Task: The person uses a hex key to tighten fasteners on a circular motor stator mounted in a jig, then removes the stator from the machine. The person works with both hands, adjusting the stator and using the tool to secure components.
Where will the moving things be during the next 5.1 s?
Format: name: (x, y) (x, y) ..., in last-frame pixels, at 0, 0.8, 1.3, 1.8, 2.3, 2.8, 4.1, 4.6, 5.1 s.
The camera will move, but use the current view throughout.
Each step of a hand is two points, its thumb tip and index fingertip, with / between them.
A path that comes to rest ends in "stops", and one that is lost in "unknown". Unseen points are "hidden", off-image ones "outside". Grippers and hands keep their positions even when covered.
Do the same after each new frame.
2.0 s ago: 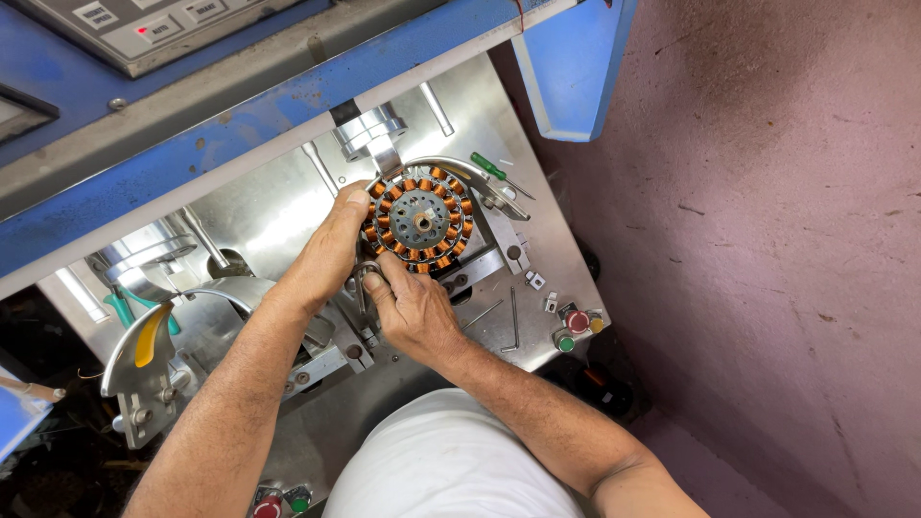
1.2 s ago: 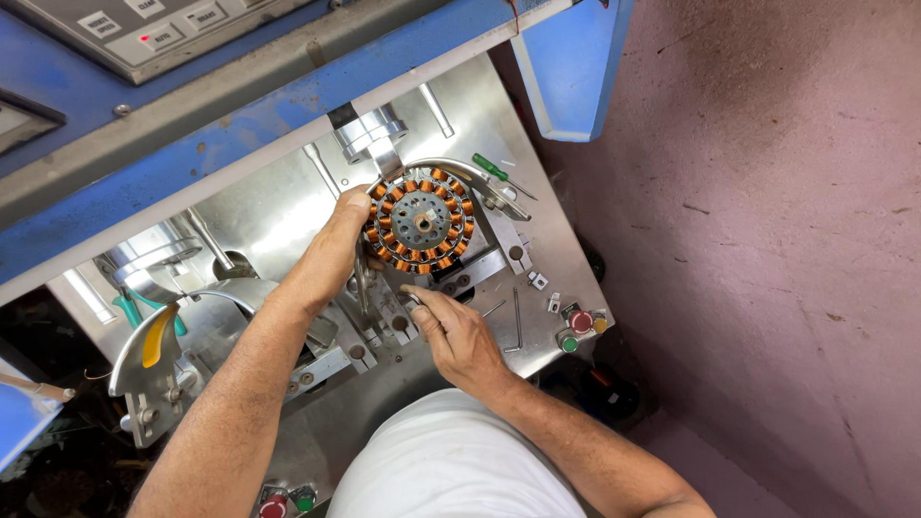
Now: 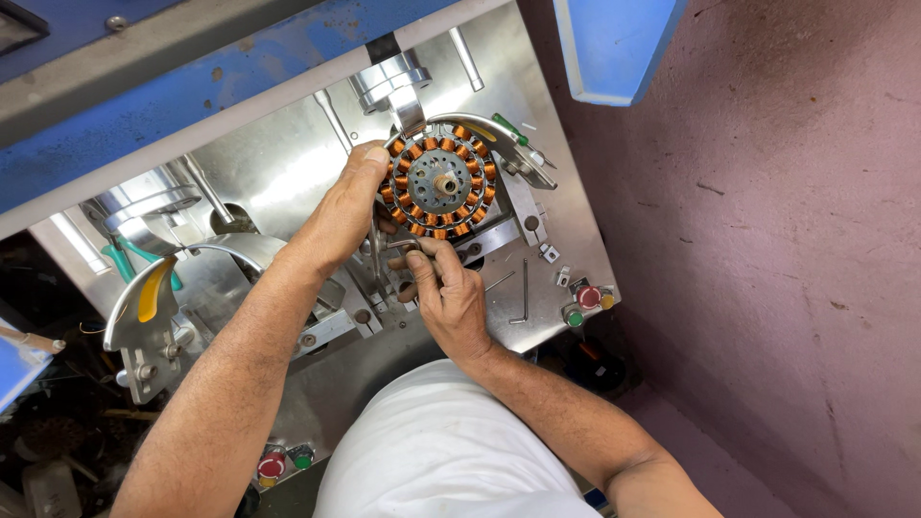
large L-shaped hex key: (412, 248) (413, 247) (422, 303) (423, 306) (425, 289) (421, 285) (460, 297) (443, 290) (414, 274)
left hand: (375, 153)/(394, 152) (372, 151)/(389, 150) (369, 149)/(389, 151) (369, 151)/(387, 151) (370, 149)/(390, 149) (373, 150)/(391, 151) (354, 129)/(365, 144) (368, 190)/(348, 172) (388, 251)/(346, 185)
right hand: (411, 257)/(406, 249) (409, 257)/(405, 236) (409, 261)/(395, 266) (409, 249)/(388, 267) (416, 253)/(408, 263) (411, 250)/(403, 265) (456, 312)/(453, 312) (435, 298)/(430, 281) (405, 265)/(397, 257)

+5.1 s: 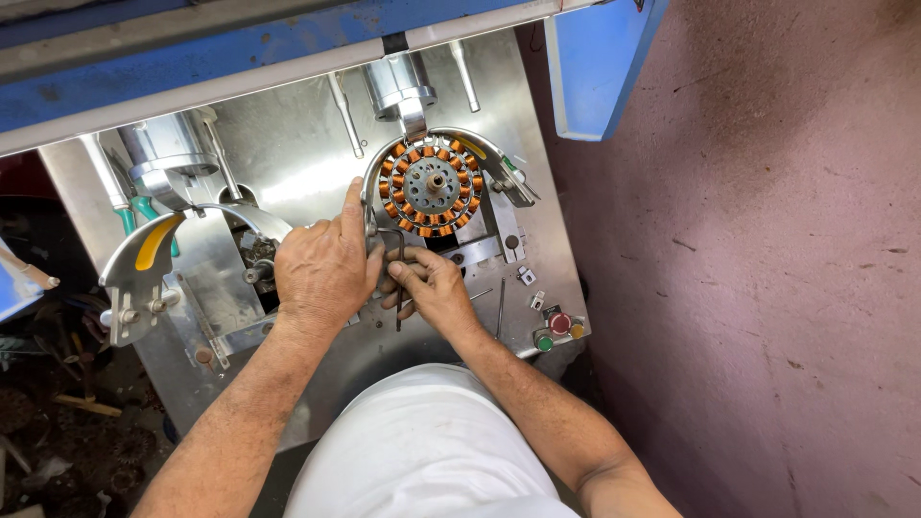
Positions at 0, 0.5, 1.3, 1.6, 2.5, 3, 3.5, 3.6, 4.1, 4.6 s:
large L-shaped hex key: (400, 276) (389, 281) (387, 284) (381, 282) (358, 308) (365, 306) (367, 364) (361, 362) (392, 352) (392, 352)
left hand: (380, 248)/(352, 180) (374, 240)/(349, 181) (369, 233)/(342, 184) (370, 237)/(341, 184) (367, 244)/(335, 188) (362, 235)/(333, 189) (359, 237)/(334, 191) (358, 238)/(333, 193) (364, 234)/(339, 193) (373, 234)/(339, 195)
right hand: (393, 266)/(387, 259) (389, 260)/(379, 264) (394, 275)/(389, 278) (387, 269)/(384, 278) (380, 265)/(366, 280) (392, 262)/(376, 275) (389, 366)/(401, 352) (387, 361)/(393, 345) (544, 347)/(535, 331) (542, 356)/(544, 319)

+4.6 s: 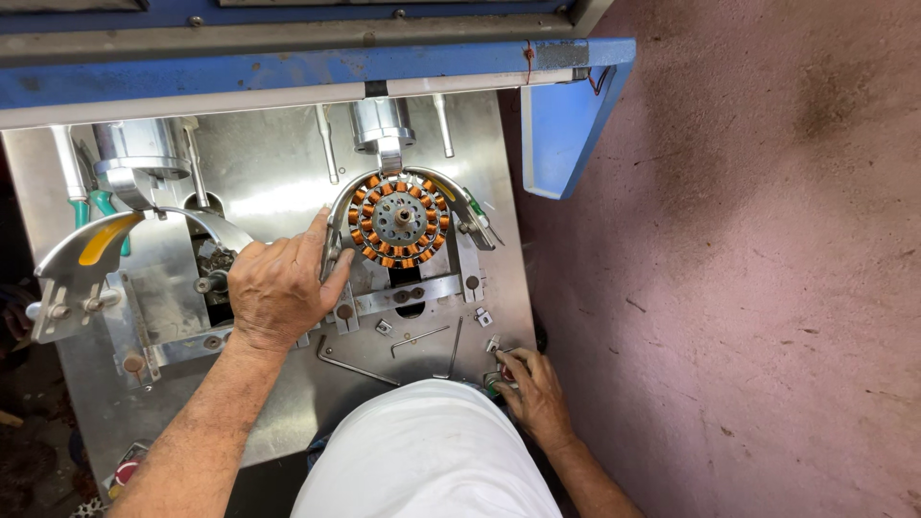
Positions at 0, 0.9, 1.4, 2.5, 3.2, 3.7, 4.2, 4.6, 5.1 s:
left hand: (348, 252)/(321, 212) (343, 360)/(318, 335) (336, 363)/(324, 342) (355, 385)/(348, 355) stops
right hand: (494, 387)/(499, 352) (494, 362)/(505, 323) (508, 349)/(513, 319) (507, 317)/(518, 317) stops

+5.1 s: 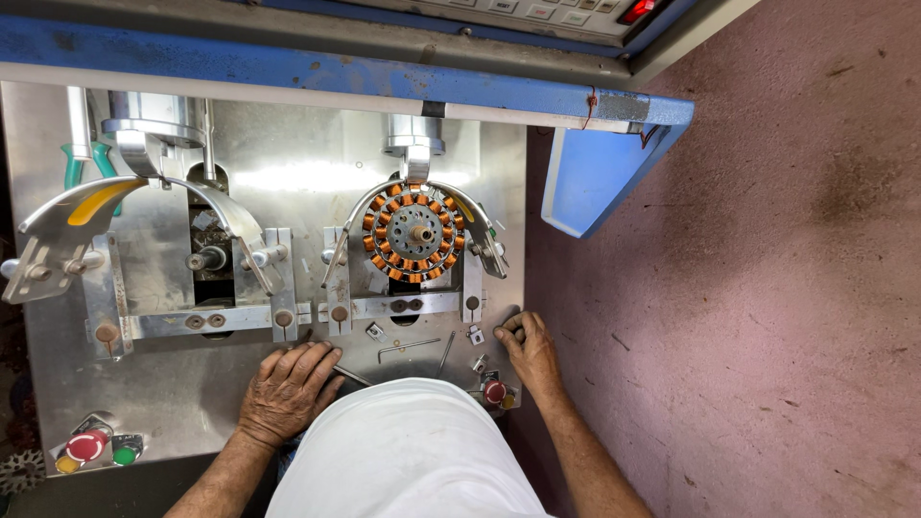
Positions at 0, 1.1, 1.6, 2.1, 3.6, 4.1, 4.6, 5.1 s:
right hand: (496, 332)/(507, 333) (528, 254)/(525, 252) stops

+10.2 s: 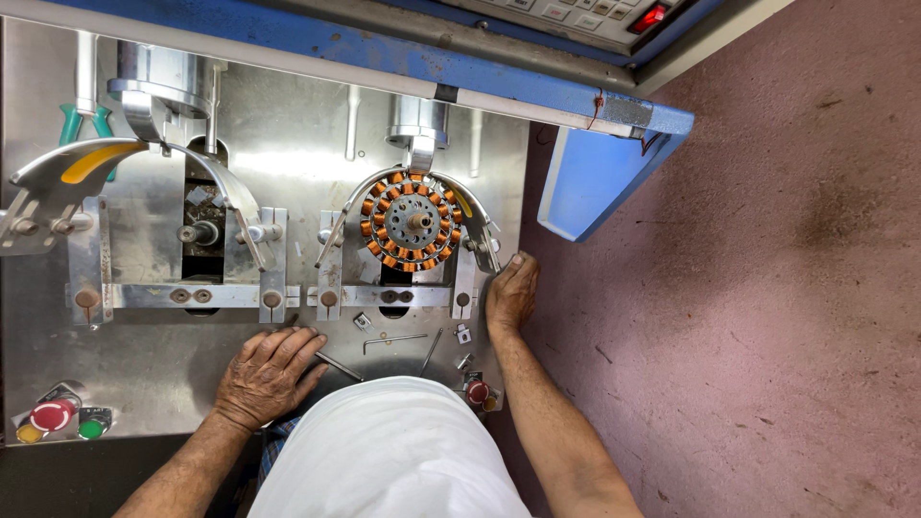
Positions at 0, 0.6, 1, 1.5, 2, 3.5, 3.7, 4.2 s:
round motor stator with copper coils: (412, 220) (412, 220) (412, 220) (412, 220) (411, 220) (413, 248) (413, 248) (413, 235)
left hand: (323, 372)/(321, 337) (317, 375)/(313, 342) (317, 358)/(322, 347) (364, 281)/(359, 244) (363, 271)/(375, 241) (377, 295)/(361, 243) stops
right hand: (517, 256)/(517, 256) (514, 260)/(519, 257) (514, 277)/(518, 274) (511, 279)/(515, 277) (511, 277)/(516, 277) (480, 330)/(510, 315) stops

